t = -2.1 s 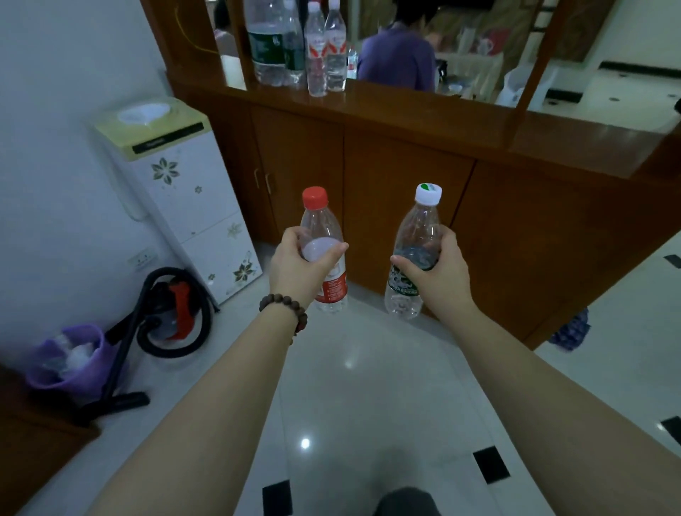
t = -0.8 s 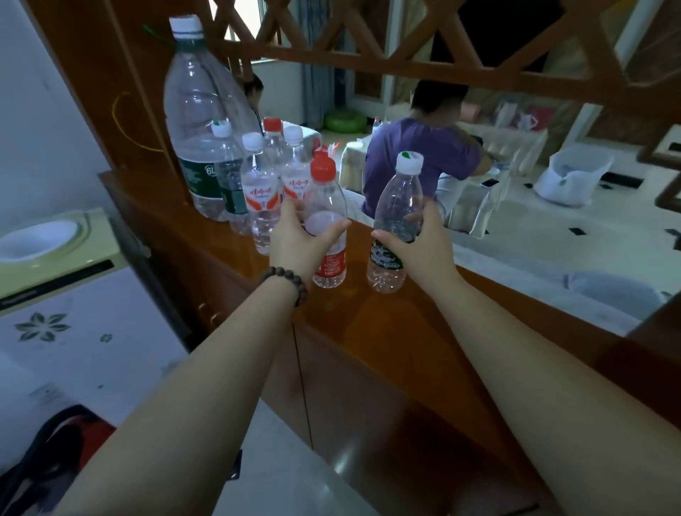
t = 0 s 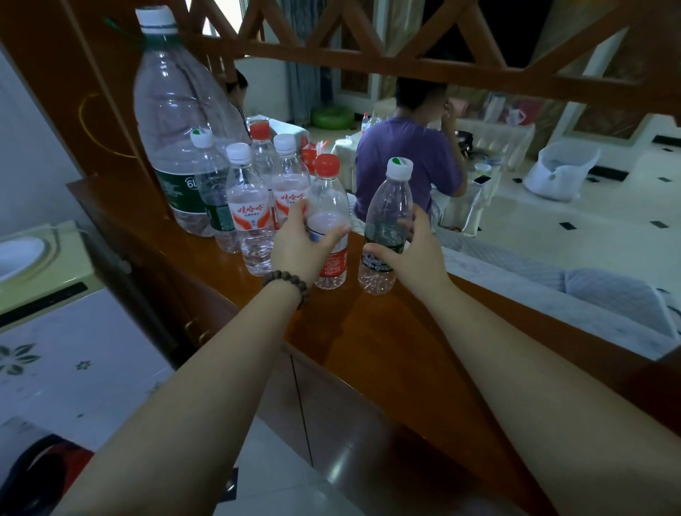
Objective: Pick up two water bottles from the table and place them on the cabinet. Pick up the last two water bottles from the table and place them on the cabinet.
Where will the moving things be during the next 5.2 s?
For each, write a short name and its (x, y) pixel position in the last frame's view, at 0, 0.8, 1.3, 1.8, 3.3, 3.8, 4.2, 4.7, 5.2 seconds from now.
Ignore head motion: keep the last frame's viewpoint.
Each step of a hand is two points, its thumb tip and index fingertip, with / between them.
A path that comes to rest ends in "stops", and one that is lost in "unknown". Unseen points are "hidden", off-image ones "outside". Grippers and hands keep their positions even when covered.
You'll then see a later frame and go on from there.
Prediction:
red-capped water bottle with red and white label: (329, 223) (326, 264) (326, 264) hidden hidden hidden hidden hidden hidden
white-capped water bottle with patterned dark green label: (386, 228) (398, 249) hidden hidden hidden hidden hidden hidden hidden
left hand: (348, 222)/(304, 198) (260, 355)/(208, 323) outside unknown
right hand: (364, 244)/(410, 202) (321, 360)/(346, 305) outside unknown

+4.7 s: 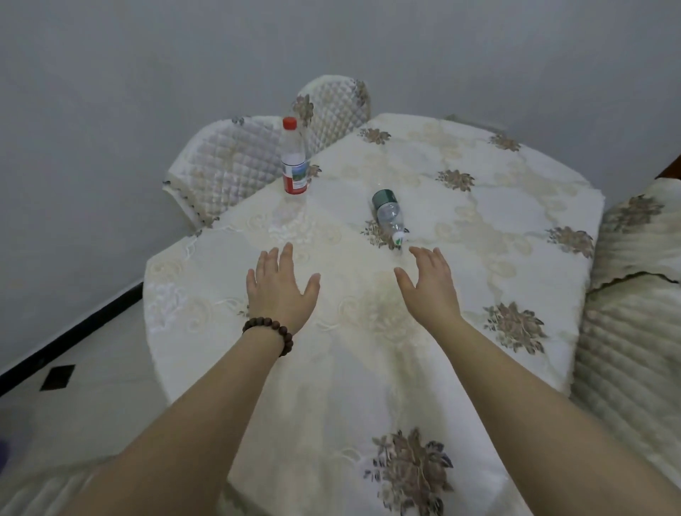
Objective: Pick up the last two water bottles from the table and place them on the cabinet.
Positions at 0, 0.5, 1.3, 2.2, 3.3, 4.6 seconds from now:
red-capped water bottle with landscape picture label: (294, 157) (294, 157) (294, 157) (310, 143) (381, 284) hidden
white-capped water bottle with green label: (388, 213) (388, 213) (378, 214) (376, 188) (473, 291) hidden
left hand: (313, 272)/(284, 242) (332, 218)/(309, 199) (316, 196)/(297, 177) (326, 150)/(304, 140) (408, 299)/(367, 270) unknown
right hand: (400, 267)/(414, 248) (406, 202)/(403, 185) (375, 222)/(377, 199) (369, 199)/(387, 181) (450, 313)/(483, 302) unknown

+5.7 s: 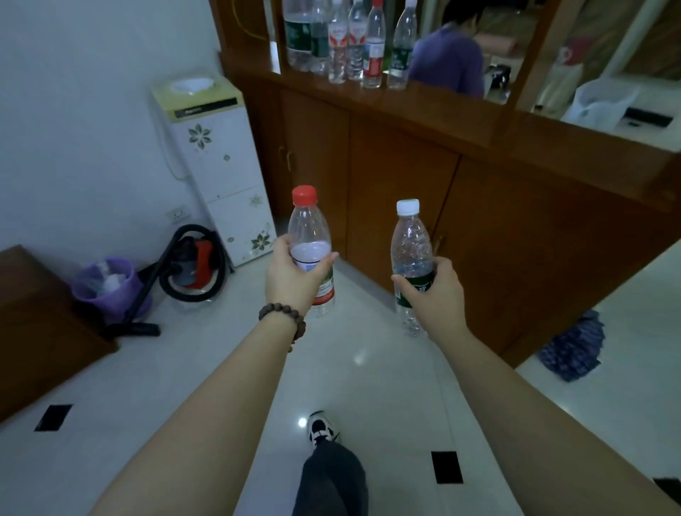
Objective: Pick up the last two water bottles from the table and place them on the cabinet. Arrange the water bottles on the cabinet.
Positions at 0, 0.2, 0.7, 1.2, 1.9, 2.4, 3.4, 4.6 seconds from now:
red-capped water bottle with landscape picture label: (312, 249) (319, 195) (348, 80) (399, 48) (408, 56) (405, 62) stops
white-capped water bottle with green label: (412, 266) (400, 214) (411, 89) (440, 52) (438, 54) (428, 64) stops
left hand: (334, 253)/(300, 239) (337, 197)/(310, 187) (364, 78)/(343, 71) (412, 48)/(395, 44) (419, 58)/(400, 43) (392, 41)/(381, 28) outside (318, 2)/outside
right hand: (393, 277)/(422, 262) (383, 219)/(409, 209) (396, 92)/(421, 88) (429, 58)/(448, 53) (425, 62)/(450, 56) (427, 35)/(455, 22) outside outside

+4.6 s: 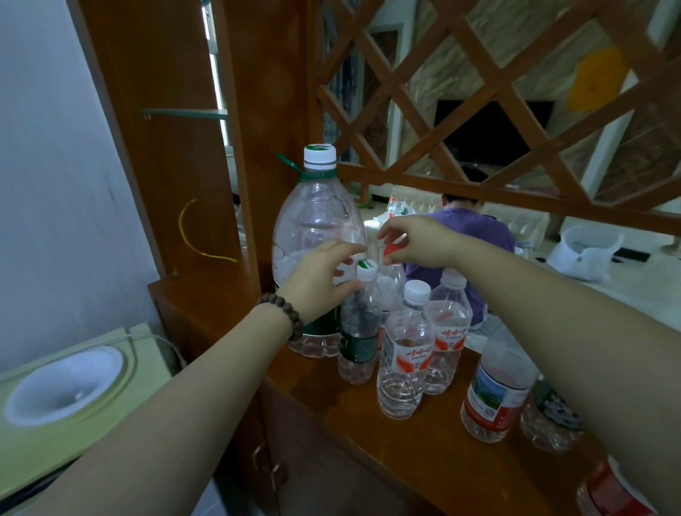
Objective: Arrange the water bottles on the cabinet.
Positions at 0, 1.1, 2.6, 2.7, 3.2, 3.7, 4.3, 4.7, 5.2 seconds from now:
red-capped water bottle with red and white label: (498, 383) (498, 383) (498, 383) (498, 383) (519, 380) (480, 376) (470, 378) (487, 385) (578, 435)
white-capped water bottle with patterned dark green label: (559, 404) (559, 404) (559, 404) (559, 404) (617, 397) (552, 370) (527, 357) (571, 372) outside
white-capped water bottle with orange and white label: (406, 352) (402, 356) (419, 357) stops
white-capped water bottle with orange and white label: (445, 333) (438, 329) (465, 299) stops
small red-capped clear water bottle: (390, 287) hidden (392, 262) stops
left hand: (362, 280)/(365, 244) (416, 306)/(429, 283) (519, 297)/(527, 273) (540, 308)/(539, 275) (556, 336)/(548, 309) (500, 325)/(491, 295) (474, 320)/(472, 292) (486, 323)/(478, 280) outside
right hand: (384, 264)/(379, 241) (438, 282)/(425, 264) (601, 299)/(589, 277) (629, 318)/(616, 287) (626, 348)/(601, 309) (529, 306)/(511, 279) (479, 291)/(461, 269) (497, 295)/(467, 258) outside

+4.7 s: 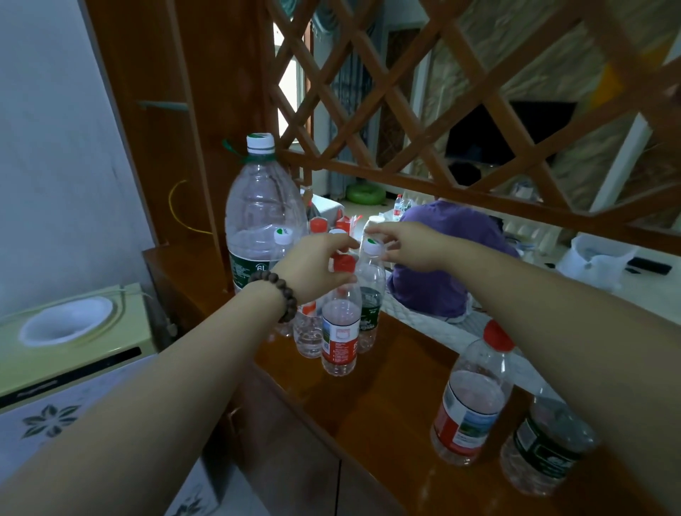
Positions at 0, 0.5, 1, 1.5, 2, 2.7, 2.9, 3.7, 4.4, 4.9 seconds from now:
white-capped water bottle with patterned dark green label: (368, 298) (368, 278) stops
red-capped water bottle with landscape picture label: (472, 397) (472, 397) (469, 393) (387, 339) (371, 335) stops
white-capped water bottle with green label: (548, 438) (548, 438) (557, 422) (441, 334) (403, 315) stops
white-capped water bottle with orange and white label: (308, 311) (308, 311) (308, 311) (308, 311) (308, 311) (308, 311) (308, 311) (308, 311) (309, 297) (311, 297)
left hand: (355, 275)/(357, 244) (485, 319)/(474, 280) (511, 365)/(499, 323) (410, 309)/(398, 273) (384, 302)/(376, 273) (384, 298)/(385, 266) (382, 300)/(386, 264) (344, 333)/(319, 312) (339, 332)/(315, 318) (348, 347)/(297, 292)
right hand: (377, 258)/(363, 229) (510, 289)/(500, 261) (577, 380)/(586, 343) (451, 292)/(462, 265) (397, 274)/(399, 249) (395, 279)/(398, 248) (394, 280)/(401, 251) (371, 348)/(401, 321) (355, 370)/(385, 340) (368, 367)/(397, 315)

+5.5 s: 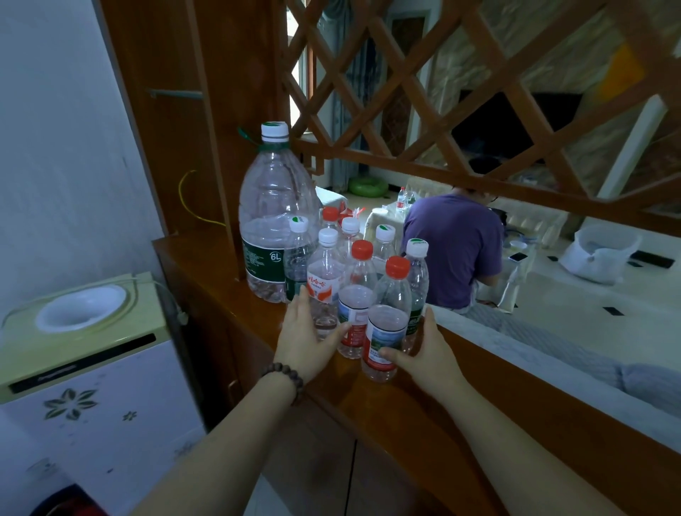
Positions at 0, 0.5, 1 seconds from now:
left hand: (353, 321)/(309, 280) (317, 341)/(280, 301) (302, 504)/(242, 426)
right hand: (372, 350)/(406, 304) (377, 359)/(425, 319) (379, 510)/(420, 422)

